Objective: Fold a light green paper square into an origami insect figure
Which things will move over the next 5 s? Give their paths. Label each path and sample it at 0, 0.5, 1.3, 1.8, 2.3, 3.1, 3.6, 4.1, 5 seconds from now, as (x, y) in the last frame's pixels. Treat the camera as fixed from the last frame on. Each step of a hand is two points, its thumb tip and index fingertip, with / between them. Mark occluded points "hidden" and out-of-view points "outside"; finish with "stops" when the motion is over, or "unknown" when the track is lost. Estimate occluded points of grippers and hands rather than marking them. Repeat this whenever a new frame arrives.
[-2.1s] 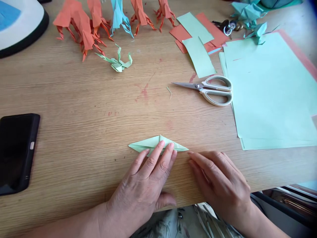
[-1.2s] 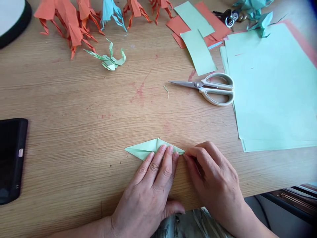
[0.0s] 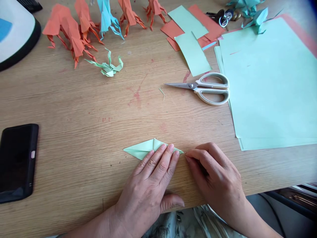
light green folded paper: (153, 147) (153, 147) (152, 147) (156, 149) (154, 148) (153, 149) (148, 152) (150, 150) (152, 149)
left hand: (190, 205)/(178, 153) (195, 205)/(180, 154) (178, 186)/(175, 153) (155, 178)/(160, 159) (156, 179)/(158, 159) (155, 178)/(156, 160) (137, 181)/(142, 164) (142, 177)/(148, 163) (151, 177)/(153, 159)
right hand: (192, 159)/(187, 160) (192, 158)/(187, 161) (188, 165)/(177, 157) (185, 164)/(178, 155) (172, 168)/(164, 160) (171, 171)/(162, 163) (169, 170)/(153, 162) (169, 170)/(154, 161) (168, 173)/(157, 163)

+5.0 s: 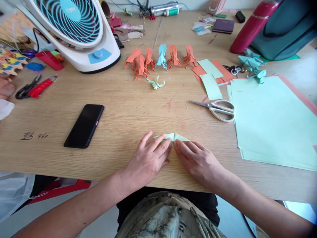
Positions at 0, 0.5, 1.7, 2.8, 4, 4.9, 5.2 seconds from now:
light green folded paper: (174, 138) (172, 139) (180, 133) (173, 141) (177, 139) (174, 140) (173, 140)
left hand: (168, 158)/(173, 146) (163, 162)/(170, 145) (178, 148)/(178, 136) (165, 152)/(171, 142) (174, 144)/(172, 146) (167, 144)/(167, 146) (167, 142)/(167, 144)
right hand: (184, 155)/(175, 150) (182, 154)/(176, 150) (191, 148)/(182, 147) (184, 149)/(177, 148) (183, 145)/(182, 148) stops

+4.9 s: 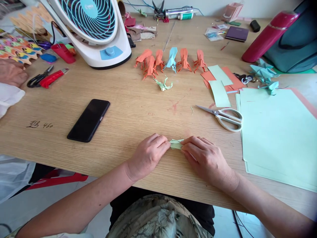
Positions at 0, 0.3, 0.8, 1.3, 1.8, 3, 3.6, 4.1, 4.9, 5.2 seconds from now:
left hand: (169, 147)/(169, 149) (169, 146)/(169, 147) (165, 143)/(165, 147) (163, 143)/(164, 147) (161, 143)/(163, 146) (159, 143)/(162, 145) (170, 165)/(174, 146) (164, 164)/(170, 145) (177, 172)/(179, 145) (177, 175)/(178, 145)
right hand: (185, 149)/(184, 154) (185, 148)/(184, 153) (185, 148)/(183, 152) (182, 146)/(185, 151) (183, 145)/(185, 148) (183, 144)/(183, 146) (183, 144)/(183, 146) (185, 145)/(184, 146) (184, 145)/(184, 146) (186, 148)/(188, 147)

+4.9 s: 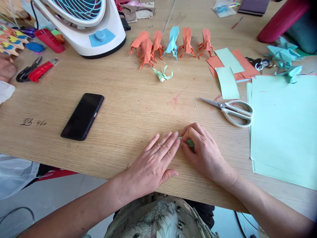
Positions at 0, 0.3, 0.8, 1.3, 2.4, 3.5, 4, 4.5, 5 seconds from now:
light green folded paper: (181, 139) (182, 141) (182, 140) (182, 140) (187, 140) (187, 142) stops
left hand: (177, 172)/(179, 143) (177, 174)/(178, 143) (180, 175)/(178, 143) (183, 184)/(178, 143) (189, 186)/(184, 142) (188, 182)/(185, 143) (176, 182)/(185, 143) (172, 180)/(186, 145) (173, 177)/(188, 144)
right hand: (184, 142)/(184, 144) (187, 146)/(189, 146) (187, 143)/(189, 148) (188, 141)/(188, 147) (190, 144)/(191, 148) (203, 149)/(195, 150) (204, 154)/(189, 147) (207, 156)/(190, 150) (211, 158)/(193, 152)

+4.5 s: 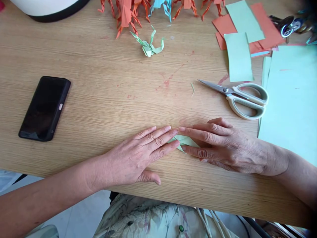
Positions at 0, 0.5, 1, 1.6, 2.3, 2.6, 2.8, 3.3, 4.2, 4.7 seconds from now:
light green folded paper: (181, 141) (183, 142) (183, 143) (178, 144) (176, 138) (177, 138) (171, 142) (170, 141) (178, 144) (169, 143)
left hand: (161, 183)/(179, 143) (162, 179)/(180, 143) (164, 181)/(183, 143) (176, 181)/(178, 139) (180, 183)/(176, 141) (179, 184)/(176, 142) (167, 183)/(165, 138) (161, 176)/(164, 142) (179, 179)/(180, 146) (155, 149)/(162, 144)
right hand: (203, 158)/(184, 150) (208, 160)/(187, 152) (205, 160)/(188, 153) (188, 161)/(174, 146) (175, 167)/(176, 143) (177, 162)/(176, 142) (177, 162)/(176, 143) stops

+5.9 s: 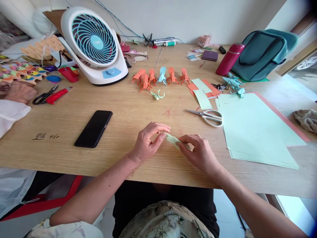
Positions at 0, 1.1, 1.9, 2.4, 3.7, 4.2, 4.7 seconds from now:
light green folded paper: (173, 139) (171, 147) stops
left hand: (166, 134)/(170, 134) (169, 142)/(172, 144) (169, 142)/(170, 143) (169, 141)/(168, 141) (165, 142)/(164, 144) (167, 140)/(163, 143) (168, 139)/(166, 142)
right hand: (179, 143)/(178, 147) (175, 149)/(172, 151) (174, 147)/(172, 148) stops

